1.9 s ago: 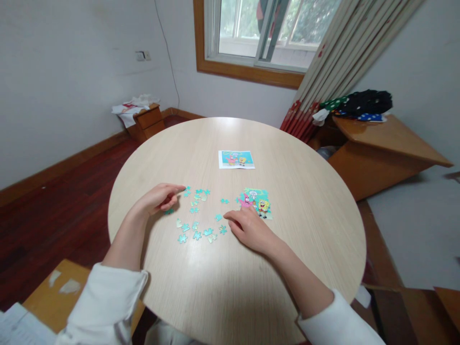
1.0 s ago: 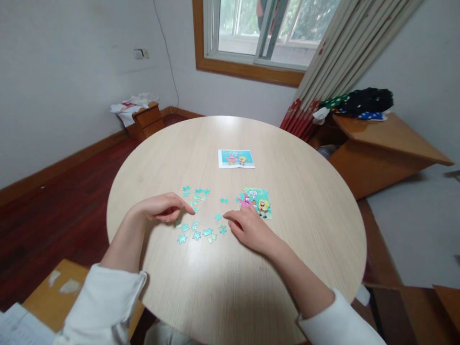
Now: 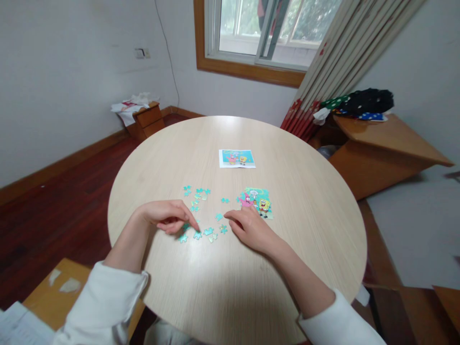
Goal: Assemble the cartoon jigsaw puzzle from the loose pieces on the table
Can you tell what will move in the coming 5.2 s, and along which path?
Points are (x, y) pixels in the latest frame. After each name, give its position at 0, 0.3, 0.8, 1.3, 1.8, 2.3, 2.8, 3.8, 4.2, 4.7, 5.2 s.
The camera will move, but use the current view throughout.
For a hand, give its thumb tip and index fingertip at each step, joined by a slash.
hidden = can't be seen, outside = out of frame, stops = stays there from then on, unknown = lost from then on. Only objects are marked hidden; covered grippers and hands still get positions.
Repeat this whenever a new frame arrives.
left hand: (189, 220)/(197, 232) (188, 227)/(196, 238) (196, 228)/(210, 237) (200, 233)/(213, 241) (200, 210)/(208, 220) (167, 177)/(168, 175) (167, 177)/(168, 176) (167, 178)/(165, 175) (168, 178)/(166, 176) stops
right hand: (232, 220)/(224, 219) (231, 220)/(223, 219) (231, 220)/(223, 219) (231, 219)/(222, 219) (232, 228)/(222, 235) (230, 222)/(218, 216) (230, 224)/(218, 222) (219, 210)/(216, 212) (226, 225)/(222, 225) (222, 235)/(226, 230) (224, 235)/(224, 237)

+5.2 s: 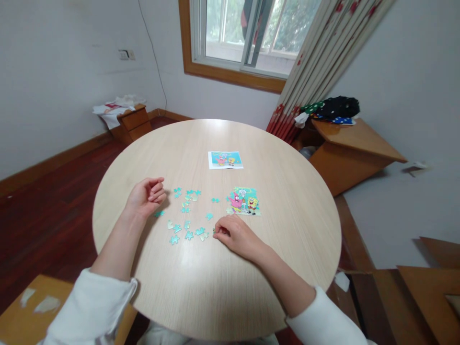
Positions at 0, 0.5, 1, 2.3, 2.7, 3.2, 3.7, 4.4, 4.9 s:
turquoise jigsaw piece: (215, 231) (261, 200) (261, 201) (261, 204) stops
right hand: (215, 234)/(215, 236) (261, 198)/(257, 195) (262, 201)/(259, 201) (260, 203)/(260, 203) (265, 197)/(266, 195) (223, 215)/(218, 217) (188, 229)/(188, 223) (214, 203)/(215, 201) (215, 205)/(216, 204)

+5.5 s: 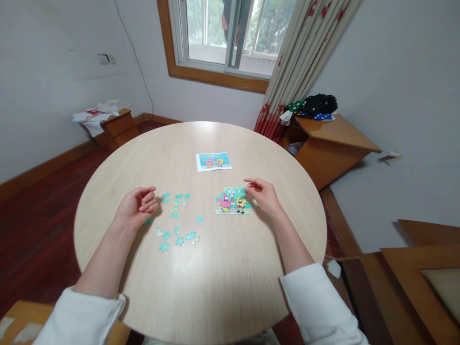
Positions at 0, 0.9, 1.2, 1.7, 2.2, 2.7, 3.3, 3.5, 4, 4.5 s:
turquoise jigsaw piece: (246, 189) (247, 192) (247, 193) (248, 197) (248, 198) hidden hidden hidden hidden hidden
right hand: (243, 188)/(241, 183) (248, 197)/(242, 190) (247, 198)/(242, 192) (247, 199)/(244, 196) (247, 199)/(247, 194) (241, 186)/(239, 190) (190, 208)/(185, 206) (187, 207)/(181, 201) (183, 210)/(175, 209) (182, 209)/(181, 205)

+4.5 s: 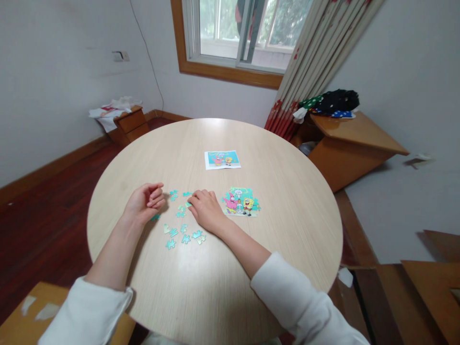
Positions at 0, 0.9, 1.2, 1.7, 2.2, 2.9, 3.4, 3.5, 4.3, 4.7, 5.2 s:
partly assembled cartoon puzzle: (241, 201) (241, 201) (241, 201) (241, 201) (241, 201) (241, 201) (234, 205) (232, 204) (230, 213) stops
right hand: (189, 208)/(188, 203) (189, 208)/(190, 204) (188, 209)/(191, 204) (189, 209)/(191, 206) (199, 201)/(194, 200) (222, 193)/(215, 190) (234, 197)/(240, 183) (230, 200)/(238, 185) (226, 201)/(234, 186) (226, 199)/(234, 186) unknown

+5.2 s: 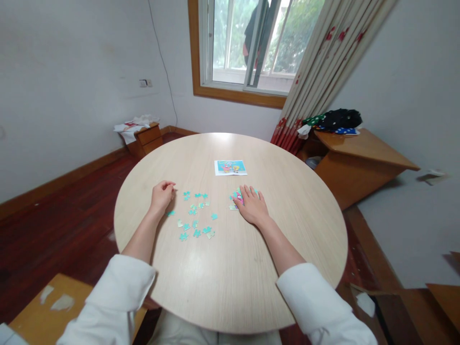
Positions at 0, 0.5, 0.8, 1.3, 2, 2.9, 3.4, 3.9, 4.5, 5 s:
partly assembled cartoon puzzle: (237, 200) (237, 197) (245, 193) stops
turquoise jigsaw piece: (187, 194) (187, 194) (185, 193) (184, 192) (184, 192) (232, 191) (231, 196) (232, 199) stops
left hand: (173, 186)/(175, 185) (186, 194)/(187, 193) (183, 194)/(186, 193) (182, 194)/(184, 193) (183, 193)/(184, 193) (232, 190)/(233, 191) (231, 195)/(232, 196) (230, 197)/(233, 199) (230, 200)/(233, 202) (230, 201)/(231, 202)

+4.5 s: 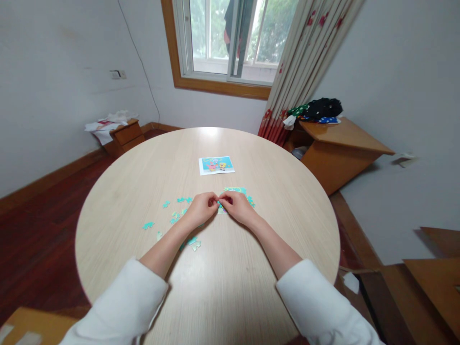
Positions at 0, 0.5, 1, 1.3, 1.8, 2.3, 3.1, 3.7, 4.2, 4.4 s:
partly assembled cartoon puzzle: (235, 198) (235, 198) (235, 198) (235, 199) (244, 195) (246, 195) (239, 194) stops
left hand: (217, 204)/(220, 206) (217, 205)/(218, 206) (208, 194)/(209, 196) (192, 184)/(193, 186) (188, 184)/(189, 185) (177, 179)/(177, 181) (169, 183)/(168, 184) (156, 181)/(154, 181) (152, 181)/(147, 182) (149, 182)/(145, 181)
right hand: (220, 200)/(216, 202) (220, 202)/(218, 203) (231, 191)/(226, 191) (219, 200)/(220, 187) (220, 198)/(228, 186) (225, 194)/(234, 181) (254, 179)/(260, 169) (243, 186)/(252, 179) (244, 186)/(251, 178) (251, 182)/(252, 176)

